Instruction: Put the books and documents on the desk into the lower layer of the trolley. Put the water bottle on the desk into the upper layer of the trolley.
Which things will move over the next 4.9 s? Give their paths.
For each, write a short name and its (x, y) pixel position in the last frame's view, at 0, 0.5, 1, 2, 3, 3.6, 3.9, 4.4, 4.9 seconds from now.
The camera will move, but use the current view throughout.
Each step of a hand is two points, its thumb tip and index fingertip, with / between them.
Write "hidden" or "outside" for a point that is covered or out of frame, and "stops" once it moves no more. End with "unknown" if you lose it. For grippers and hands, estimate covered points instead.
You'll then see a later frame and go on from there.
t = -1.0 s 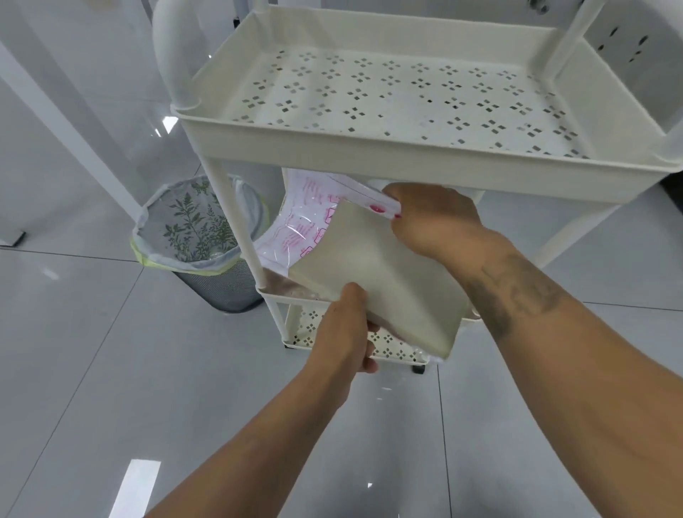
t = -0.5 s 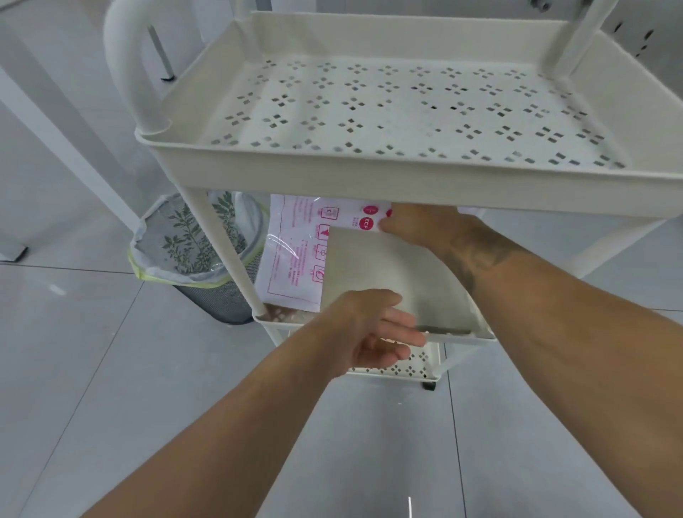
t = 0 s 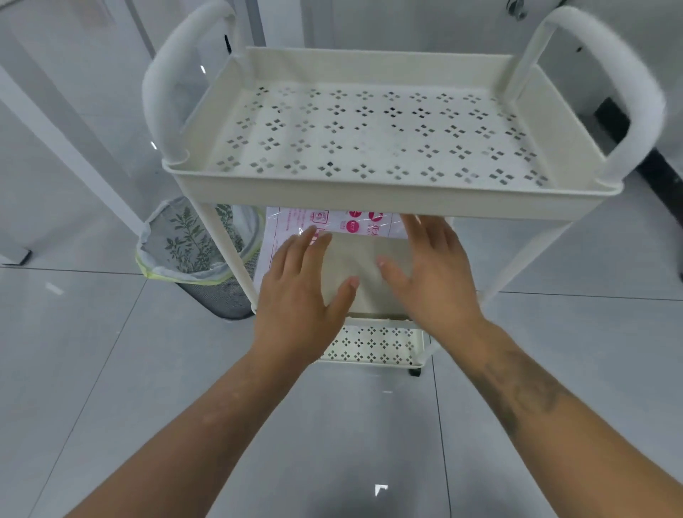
left hand: (352, 276)/(325, 234) (342, 299)/(292, 231) unknown
right hand: (382, 259)/(404, 214) (399, 297)/(448, 223) unknown

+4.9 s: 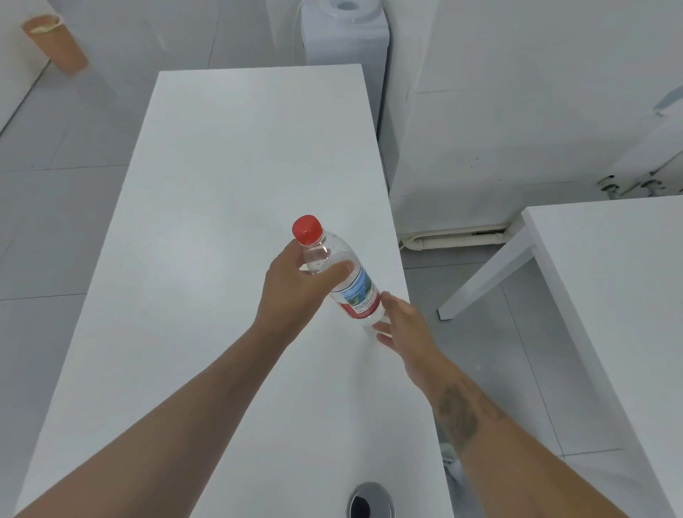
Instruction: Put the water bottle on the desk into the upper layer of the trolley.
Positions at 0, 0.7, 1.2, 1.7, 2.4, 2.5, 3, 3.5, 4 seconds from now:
water bottle with red cap: (341, 274) (364, 474) outside outside outside outside outside outside outside
left hand: (344, 263)/(333, 242) outside outside unknown
right hand: (384, 293)/(369, 299) outside outside outside outside outside outside outside outside

